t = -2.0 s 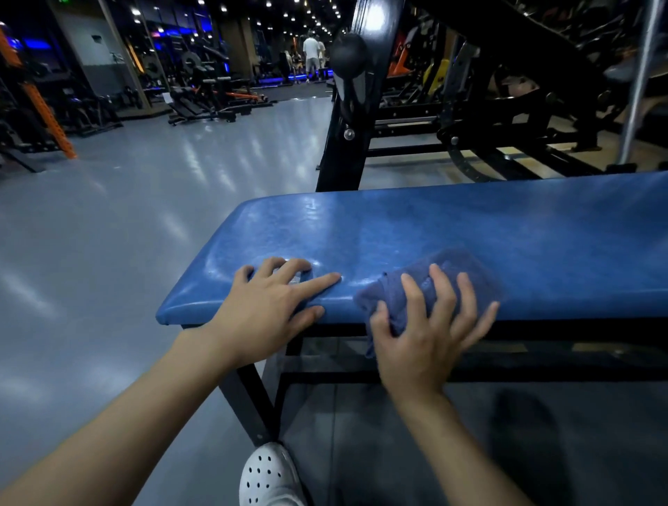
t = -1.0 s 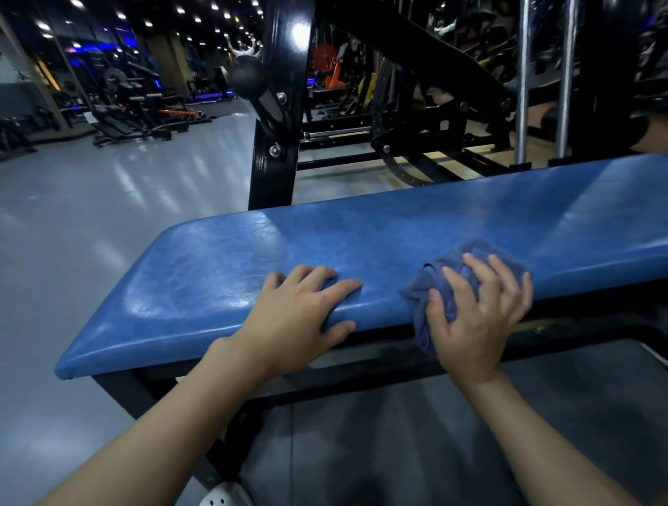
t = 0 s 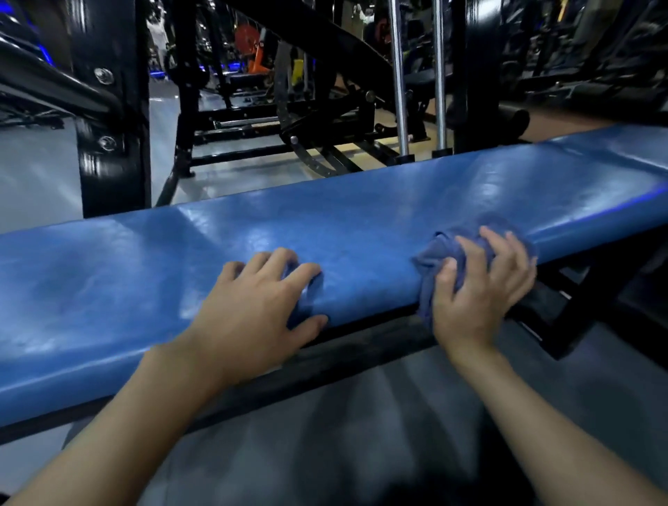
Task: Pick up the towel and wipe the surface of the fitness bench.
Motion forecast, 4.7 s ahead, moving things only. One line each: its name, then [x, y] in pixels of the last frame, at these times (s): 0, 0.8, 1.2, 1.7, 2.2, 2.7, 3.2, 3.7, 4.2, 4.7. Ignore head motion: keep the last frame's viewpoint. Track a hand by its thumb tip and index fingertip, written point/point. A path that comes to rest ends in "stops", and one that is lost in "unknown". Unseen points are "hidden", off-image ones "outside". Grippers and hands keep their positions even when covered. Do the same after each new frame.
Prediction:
blue-purple towel: [468, 267] [551, 242] [587, 231] [659, 201] [649, 149] [540, 131] [494, 151] [471, 152] [449, 158] [418, 170]
left hand: [324, 317]/[316, 276] [487, 268]/[459, 240] [560, 247]/[537, 220] [598, 224]/[576, 204] [593, 209]/[567, 200] [483, 158]/[467, 155] [471, 159]/[455, 151] [439, 165]/[419, 159] [406, 172]/[386, 166] [431, 141]/[427, 149]
right hand: [450, 256]/[458, 242] [540, 242]/[544, 223] [582, 222]/[595, 209] [650, 182]/outside [650, 143]/[648, 120] [534, 129]/[528, 109] [476, 141]/[477, 149] [455, 146]/[458, 156] [433, 151]/[438, 161] [436, 164]/[431, 148]

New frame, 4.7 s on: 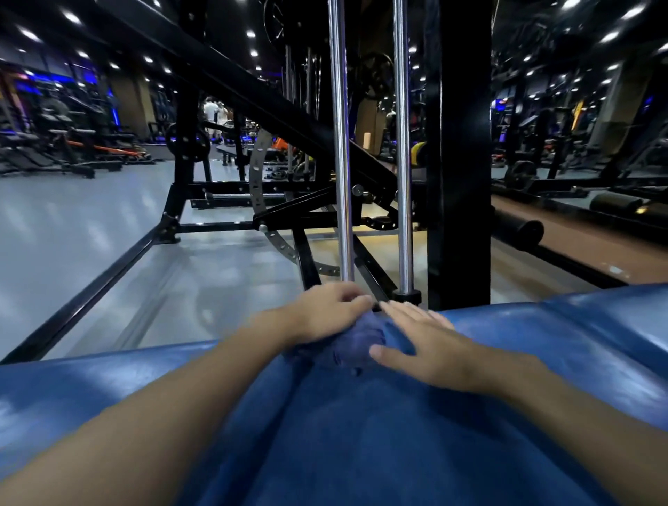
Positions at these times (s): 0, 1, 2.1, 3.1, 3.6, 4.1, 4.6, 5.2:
blue-purple towel: [350, 339] [286, 351] [196, 362] outside outside outside outside outside
left hand: [371, 299]/[371, 302] [324, 337]/[320, 320] [228, 346]/[242, 320] outside/[42, 350] outside/[24, 361] outside outside outside
right hand: [368, 348]/[377, 303] [384, 357]/[382, 316] [222, 379]/[250, 332] [123, 396]/[163, 345] [15, 398]/[76, 348] outside/[10, 362] outside outside

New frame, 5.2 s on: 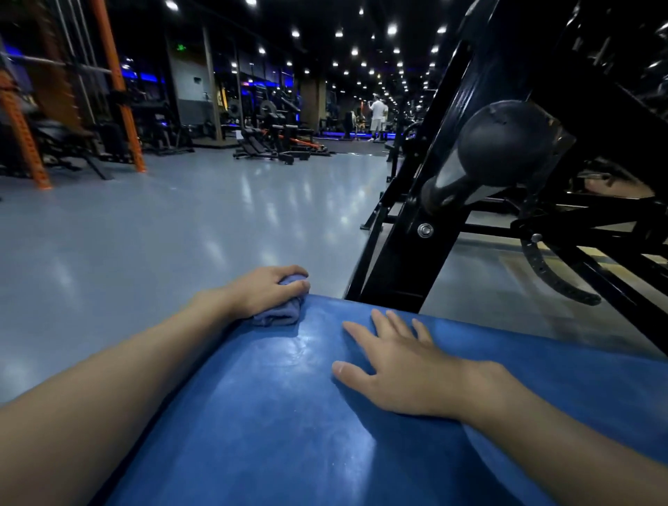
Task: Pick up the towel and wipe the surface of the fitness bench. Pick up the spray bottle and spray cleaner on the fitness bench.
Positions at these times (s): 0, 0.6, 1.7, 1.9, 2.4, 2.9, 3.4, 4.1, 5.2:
blue-purple towel: [282, 303] [234, 331] [126, 471] outside outside outside hidden hidden hidden
left hand: [311, 285]/[309, 283] [264, 317]/[254, 297] [174, 432]/[169, 399] [139, 482]/[147, 429] outside/[315, 391] unknown
right hand: [336, 364]/[346, 326] [266, 392]/[290, 335] [263, 395]/[285, 335] [262, 393]/[288, 335] [375, 427]/outside unknown

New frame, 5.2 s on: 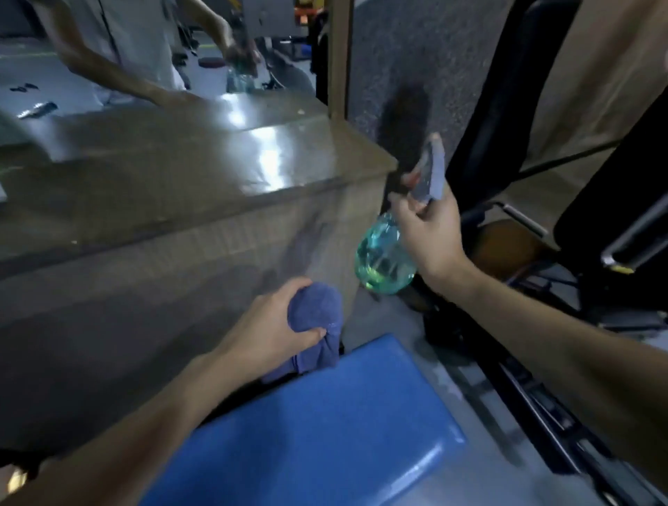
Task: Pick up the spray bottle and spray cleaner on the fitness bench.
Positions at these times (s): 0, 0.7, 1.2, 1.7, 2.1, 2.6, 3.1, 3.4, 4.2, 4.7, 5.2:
blue-purple towel: [311, 329] [355, 445] [329, 450] [272, 489] outside outside outside outside outside outside outside
translucent green spray bottle: [397, 238] outside outside outside outside outside outside outside outside outside outside
left hand: [325, 331]/[317, 286] [379, 454]/[364, 416] [343, 454]/[329, 420] [289, 488]/[270, 452] outside outside outside outside outside outside outside
right hand: [400, 201]/[407, 196] [417, 464]/[419, 461] [392, 469]/[395, 470] [339, 499]/[341, 492] outside outside outside outside outside outside outside

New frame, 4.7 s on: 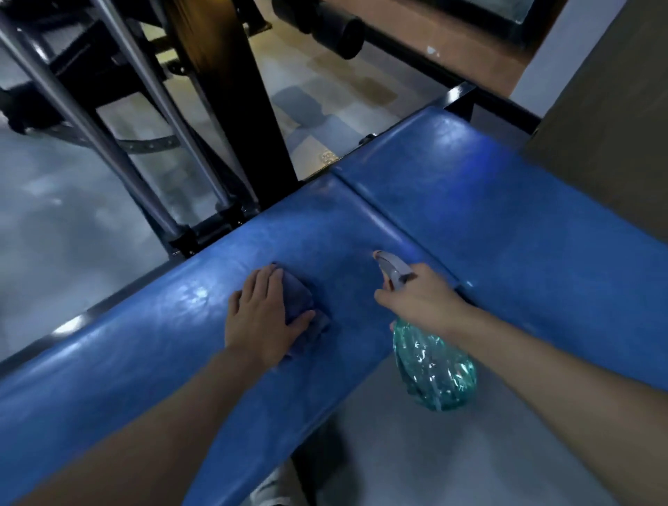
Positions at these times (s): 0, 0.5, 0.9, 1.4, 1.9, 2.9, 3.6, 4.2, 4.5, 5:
blue-purple towel: [292, 310] [235, 361] [145, 435] outside outside outside outside outside hidden hidden
translucent green spray bottle: [428, 346] [373, 400] [289, 498] outside outside outside outside outside hidden hidden
left hand: [312, 308]/[278, 270] [250, 361]/[211, 317] [161, 431]/[123, 376] outside outside outside outside outside unknown
right hand: [378, 296]/[387, 296] [327, 347]/[338, 347] [243, 434]/[256, 426] outside outside outside outside outside unknown

